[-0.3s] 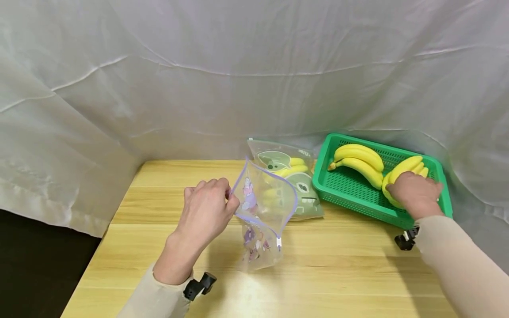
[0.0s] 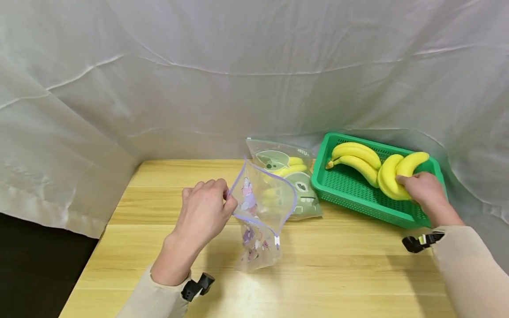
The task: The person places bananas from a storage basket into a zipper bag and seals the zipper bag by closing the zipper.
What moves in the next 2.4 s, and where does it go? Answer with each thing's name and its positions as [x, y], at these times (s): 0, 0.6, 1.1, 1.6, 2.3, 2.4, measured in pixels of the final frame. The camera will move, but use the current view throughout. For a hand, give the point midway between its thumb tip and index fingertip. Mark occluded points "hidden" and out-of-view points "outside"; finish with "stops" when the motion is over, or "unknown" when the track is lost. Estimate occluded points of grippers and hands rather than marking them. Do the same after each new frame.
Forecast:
bunch of yellow bananas: [399, 176] [396, 188] [396, 189] [403, 175] [360, 155] [352, 155]
right hand: [404, 183] [404, 187] [402, 179] [411, 167] [370, 164] [363, 165]

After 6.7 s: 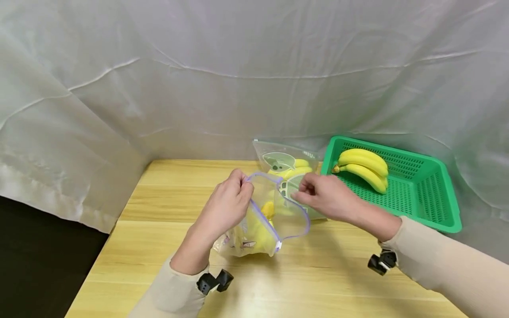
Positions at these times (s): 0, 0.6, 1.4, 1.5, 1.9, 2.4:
clear zipper bag with purple zip and cartoon print: [258, 219] [263, 209] [264, 216] stops
bunch of yellow bananas: [254, 231] [263, 230] [260, 240] stops
left hand: [249, 186] [225, 188] [234, 182] [237, 184] [232, 189] [235, 191]
right hand: [297, 199] [304, 192] [301, 187] [299, 184] [297, 180] [300, 179]

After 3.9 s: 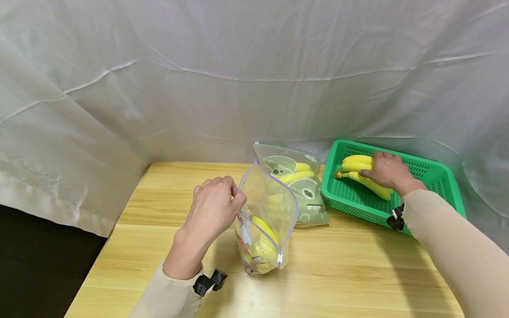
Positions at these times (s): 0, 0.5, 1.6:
bunch of yellow bananas: [365, 172] [370, 180] [375, 165]
right hand: [368, 164] [373, 174] [381, 164]

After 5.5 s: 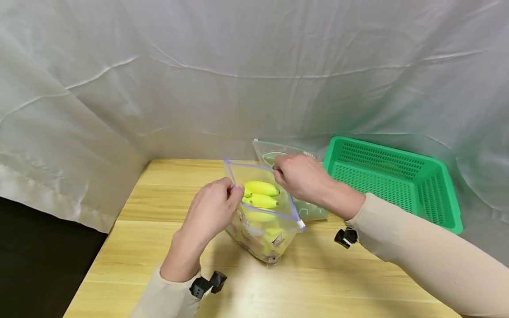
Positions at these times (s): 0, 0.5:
left hand: [236, 193] [229, 165]
right hand: [283, 173] [273, 178]

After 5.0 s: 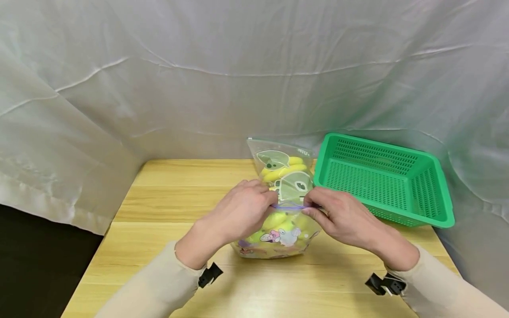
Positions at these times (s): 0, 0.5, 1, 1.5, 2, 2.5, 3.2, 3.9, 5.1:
bunch of yellow bananas: [269, 223] [260, 220] [261, 228] [261, 228] [261, 228] [261, 228] [266, 230] [265, 232] [266, 224]
left hand: [273, 209] [259, 202] [286, 207] [307, 204] [303, 207] [284, 204] [282, 207] [290, 205] [270, 206]
right hand: [307, 211] [315, 208] [312, 209] [308, 207] [309, 208] [316, 204] [303, 202] [300, 204] [309, 205]

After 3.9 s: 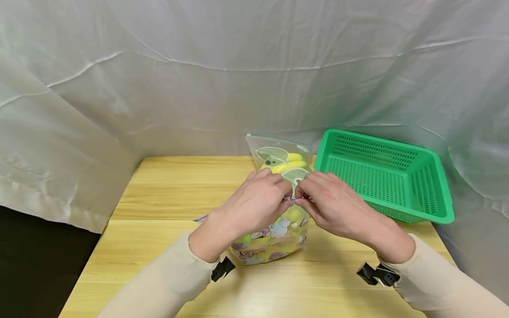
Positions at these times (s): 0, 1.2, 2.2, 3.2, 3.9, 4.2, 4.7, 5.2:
clear zipper bag with purple zip and cartoon print: [269, 233] [271, 230] [269, 226] [266, 225] [235, 219] [236, 211] [235, 207] [230, 196]
bunch of yellow bananas: [271, 246] [272, 244] [271, 240] [269, 240] [239, 241] [238, 232] [245, 222] [239, 208]
bunch of yellow bananas: [265, 231] [265, 222] [262, 215] [259, 215] [231, 200] [234, 192] [231, 188] [223, 182]
left hand: [290, 203] [270, 204] [246, 201] [214, 203] [192, 175] [223, 182] [256, 214] [246, 196]
right hand: [300, 202] [309, 203] [319, 201] [320, 199] [276, 174] [274, 166] [279, 162] [287, 191]

